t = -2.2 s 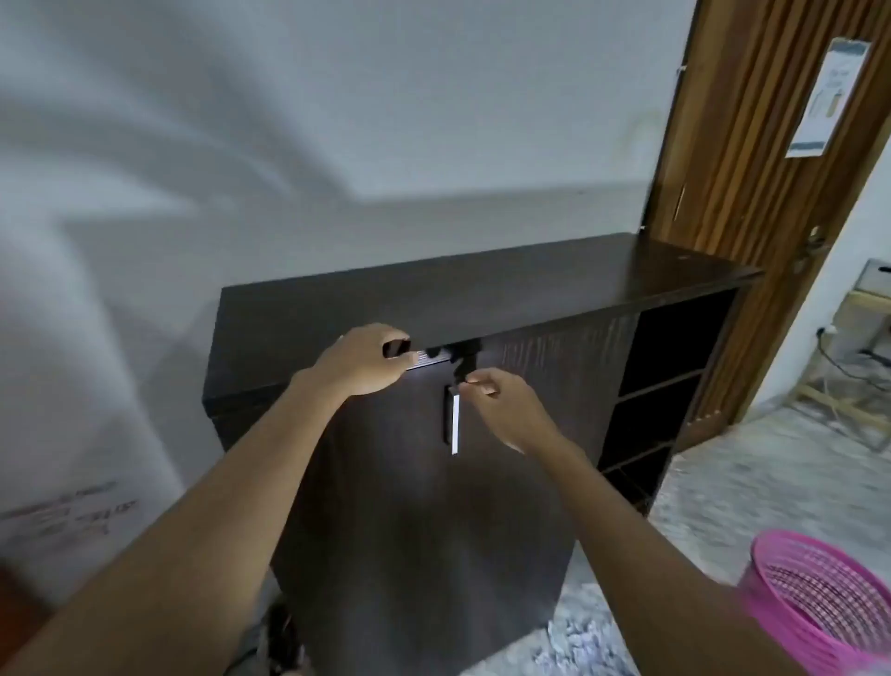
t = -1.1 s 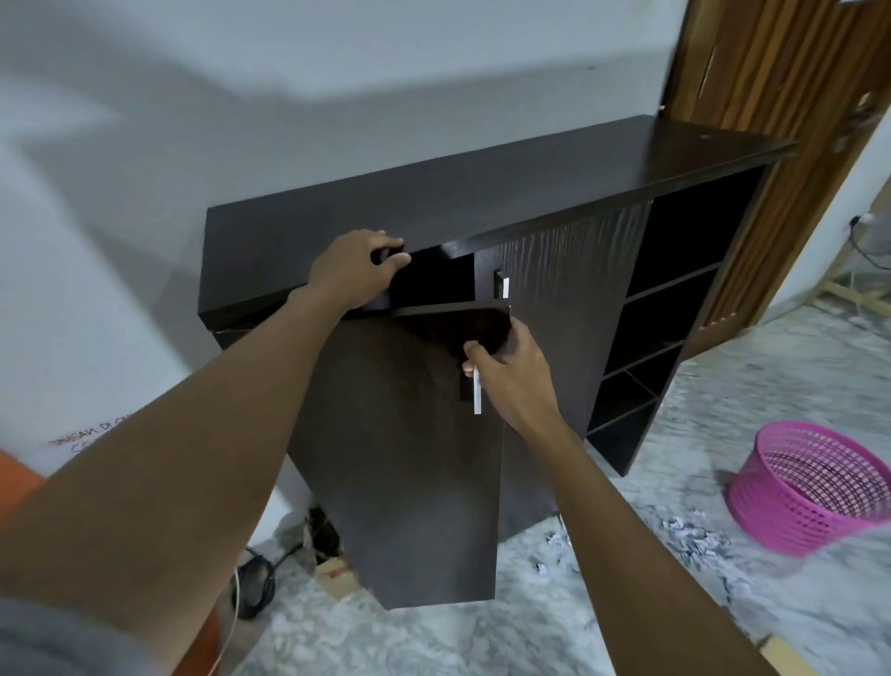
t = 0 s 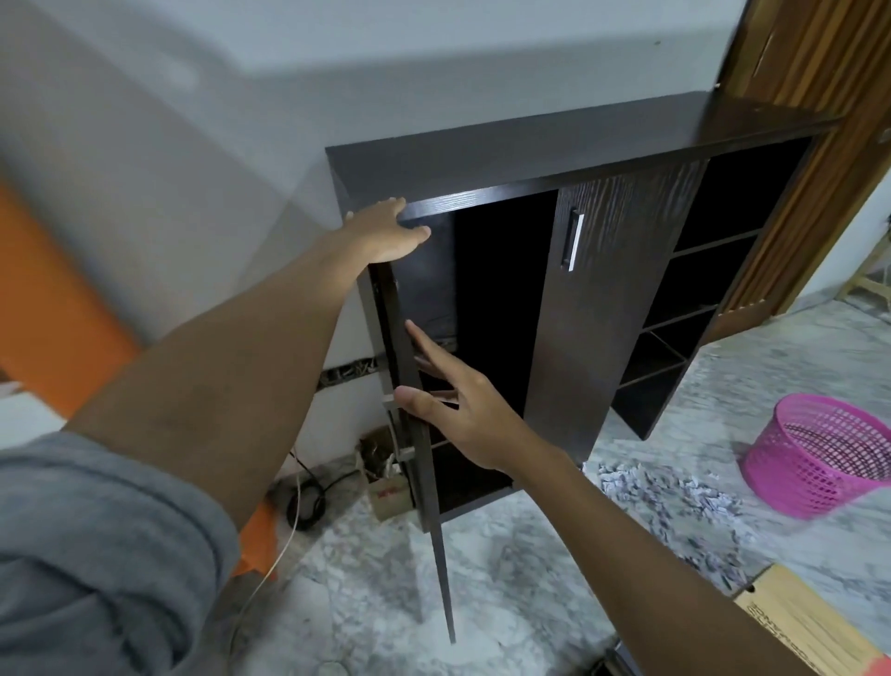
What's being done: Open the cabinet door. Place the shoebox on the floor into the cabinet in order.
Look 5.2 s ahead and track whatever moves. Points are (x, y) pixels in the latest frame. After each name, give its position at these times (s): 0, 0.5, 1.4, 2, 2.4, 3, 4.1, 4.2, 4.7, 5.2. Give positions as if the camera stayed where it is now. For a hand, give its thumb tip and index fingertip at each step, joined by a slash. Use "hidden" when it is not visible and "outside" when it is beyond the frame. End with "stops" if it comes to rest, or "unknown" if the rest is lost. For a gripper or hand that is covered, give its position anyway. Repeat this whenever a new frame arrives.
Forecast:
dark cabinet door (left-hinged): (415, 453) (415, 521) stops
dark cabinet door (right-hinged): (601, 321) (601, 321) (589, 324) (609, 347) (661, 364) (690, 363) (659, 348) stops
black Onitsuka Tiger shoebox: (717, 632) (717, 632) (717, 632) (717, 632) (717, 632) (717, 632) (717, 632) (717, 632) (717, 632) outside
left hand: (428, 229)/(401, 200) (487, 209)/(469, 179) (566, 174)/(562, 163) (564, 175)/(560, 168) (587, 175)/(583, 164) (658, 183)/(638, 150) (755, 382)/(747, 378) (762, 424)/(757, 426) (729, 621)/(719, 596) (655, 626)/(650, 616)
right hand: (394, 388)/(407, 316) (570, 286)/(564, 273) (582, 207)/(593, 204) (606, 236)/(647, 196) (741, 249)/(757, 219) (793, 235)/(857, 197) (831, 450)/(847, 436) (846, 500)/(858, 489) outside outside

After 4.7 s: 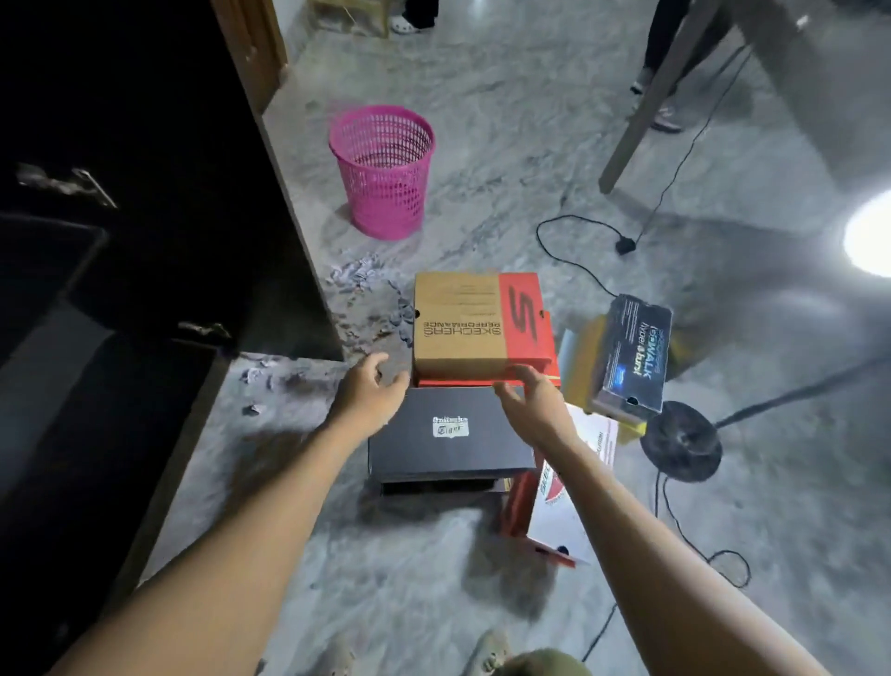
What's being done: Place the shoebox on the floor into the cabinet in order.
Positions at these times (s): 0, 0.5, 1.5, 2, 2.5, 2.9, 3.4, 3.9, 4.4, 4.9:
black Onitsuka Tiger shoebox: (450, 435) (444, 445) (275, 436) (170, 467) (108, 505) (88, 511) (39, 511) (13, 514) (49, 521) (49, 521)
left hand: (407, 369)/(388, 353) (386, 422)/(378, 417) (203, 455)/(226, 447) (88, 524)/(105, 514) (58, 582)/(49, 592) (76, 552)/(48, 581) (23, 563)/(1, 566) (9, 560)/outside (116, 464)/(110, 460) (335, 429)/(337, 426)
right hand: (497, 382)/(501, 368) (491, 427)/(520, 416) (338, 400)/(362, 370) (220, 403)/(238, 383) (160, 449)/(159, 424) (136, 465)/(155, 426) (103, 489)/(95, 463) (81, 492)/(65, 481) (158, 443)/(153, 423) (385, 438)/(392, 419)

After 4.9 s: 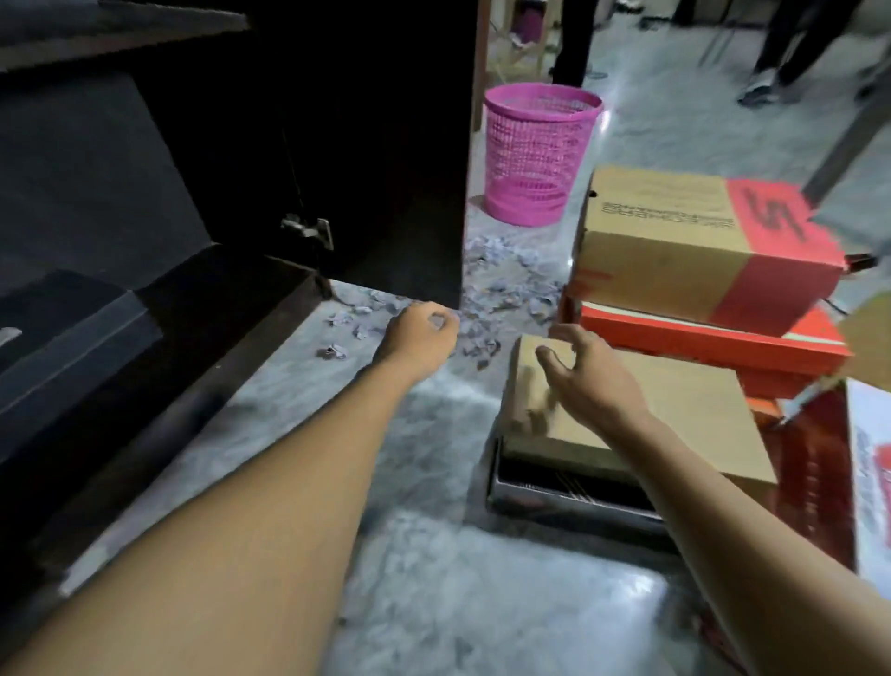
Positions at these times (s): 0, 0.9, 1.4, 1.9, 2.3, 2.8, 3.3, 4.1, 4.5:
tan shoebox with diamond logo: (640, 415) (605, 413) (526, 354) (220, 206) (85, 271) (8, 314) outside outside outside
left hand: (458, 314)/(458, 320) (487, 400)/(478, 398) (411, 353)/(404, 363) (111, 270)/(122, 278) outside outside outside outside (138, 257)/(128, 260)
right hand: (538, 348)/(548, 331) (667, 425)/(709, 412) (579, 383)/(618, 359) (316, 204)/(361, 178) (181, 242)/(227, 207) (101, 305)/(132, 262) (89, 303)/(126, 274) (72, 291)/(77, 265) (190, 242)/(202, 226)

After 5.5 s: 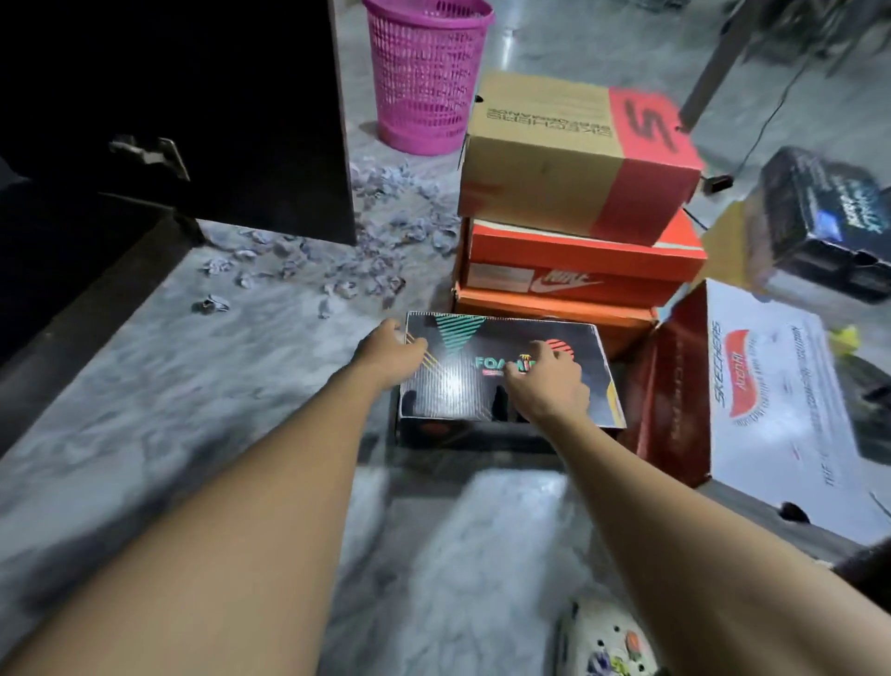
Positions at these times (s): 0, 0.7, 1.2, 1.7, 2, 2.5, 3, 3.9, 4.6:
black Foamies shoebox: (501, 376) (413, 377) (385, 363) (224, 233) outside outside outside outside outside
left hand: (424, 337)/(407, 331) (330, 374)/(311, 376) (294, 367)/(301, 377) (43, 239)/(6, 244) outside outside outside outside (127, 104)/(133, 97)
right hand: (512, 361)/(535, 346) (493, 375)/(530, 350) (449, 382)/(484, 345) (316, 245)/(361, 195) (34, 47)/(134, 13) outside outside outside (219, 84)/(236, 74)

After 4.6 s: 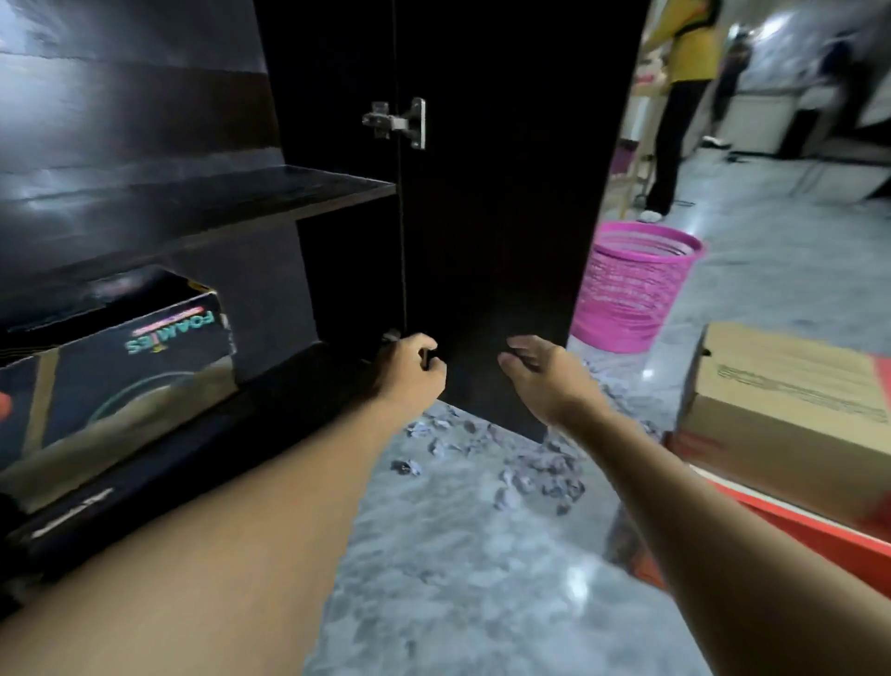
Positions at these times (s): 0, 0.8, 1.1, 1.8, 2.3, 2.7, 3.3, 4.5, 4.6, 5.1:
white Skechers Arch Fit shoebox: outside outside outside outside outside (478, 448) (390, 362) (352, 335) (346, 334) (347, 328)
left hand: (435, 361)/(437, 351) outside outside outside (586, 671)/(586, 657) (448, 425)/(449, 450) (374, 357)/(406, 388) (358, 378)/(338, 367) (352, 372)/(332, 362) (357, 358)/(342, 357)
right hand: (499, 355)/(507, 340) outside outside outside outside/(708, 660) (562, 447)/(564, 436) (444, 361)/(445, 352) (384, 380)/(387, 367) (376, 385)/(375, 371) (384, 355)/(391, 342)

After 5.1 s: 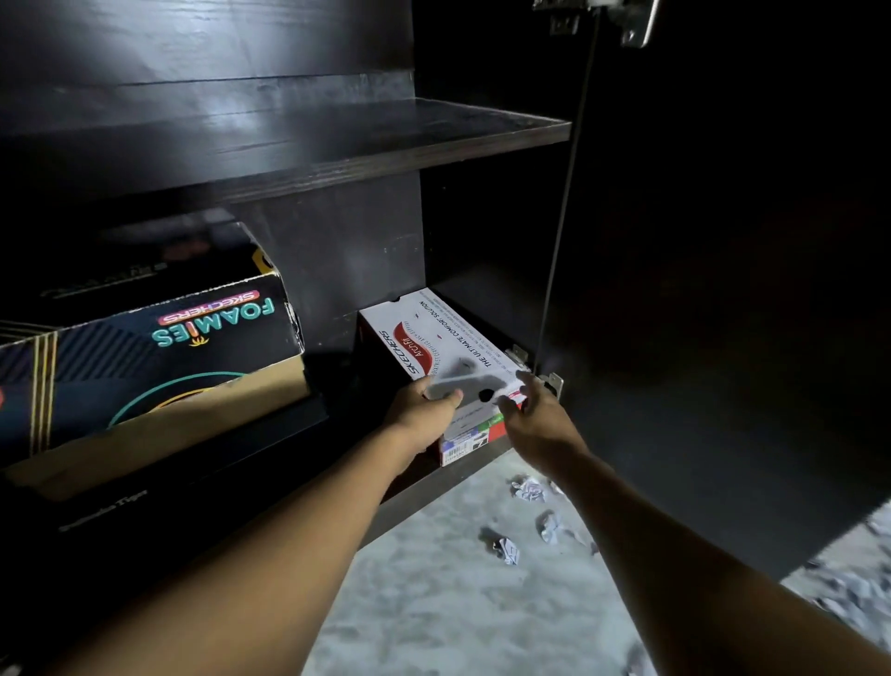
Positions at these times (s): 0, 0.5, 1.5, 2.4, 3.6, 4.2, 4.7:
white Skechers Arch Fit shoebox: (443, 365) (339, 633) stops
red Skechers GoWalk 4 shoebox: hidden hidden hidden hidden outside (490, 369) (487, 347)
left hand: (458, 392)/(441, 381) (666, 524)/(664, 529) unknown
right hand: (496, 397)/(513, 373) (798, 583)/(801, 530) unknown

